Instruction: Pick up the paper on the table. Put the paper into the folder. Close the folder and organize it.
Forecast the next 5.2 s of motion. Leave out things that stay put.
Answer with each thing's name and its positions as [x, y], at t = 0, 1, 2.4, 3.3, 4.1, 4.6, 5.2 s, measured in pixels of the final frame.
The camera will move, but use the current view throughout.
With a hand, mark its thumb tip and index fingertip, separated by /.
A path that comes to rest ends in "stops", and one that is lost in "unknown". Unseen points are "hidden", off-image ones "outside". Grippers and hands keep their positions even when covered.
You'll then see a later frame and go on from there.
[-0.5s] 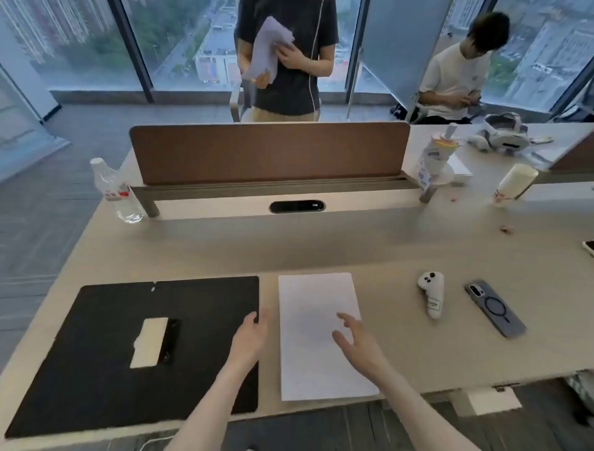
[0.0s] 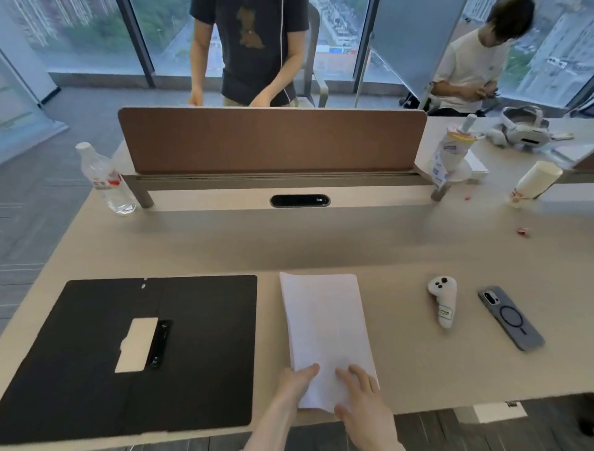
white paper sheets: [328, 337] [206, 358] [201, 346] [201, 344] hidden hidden hidden
black clip folder: [167, 350] [167, 350] [146, 355] [141, 345] [210, 347] [273, 328] [317, 270]
left hand: [319, 366]/[307, 376] [159, 401]/[162, 400] [157, 340]/[149, 341] outside [154, 428]/[151, 382] [246, 386]/[232, 348] [305, 317]/[291, 290]
right hand: [337, 403]/[336, 363] [228, 376]/[234, 359] [228, 357]/[230, 345] [207, 436]/[212, 391] [221, 389]/[243, 358] [295, 407]/[300, 369] [348, 316]/[351, 292]

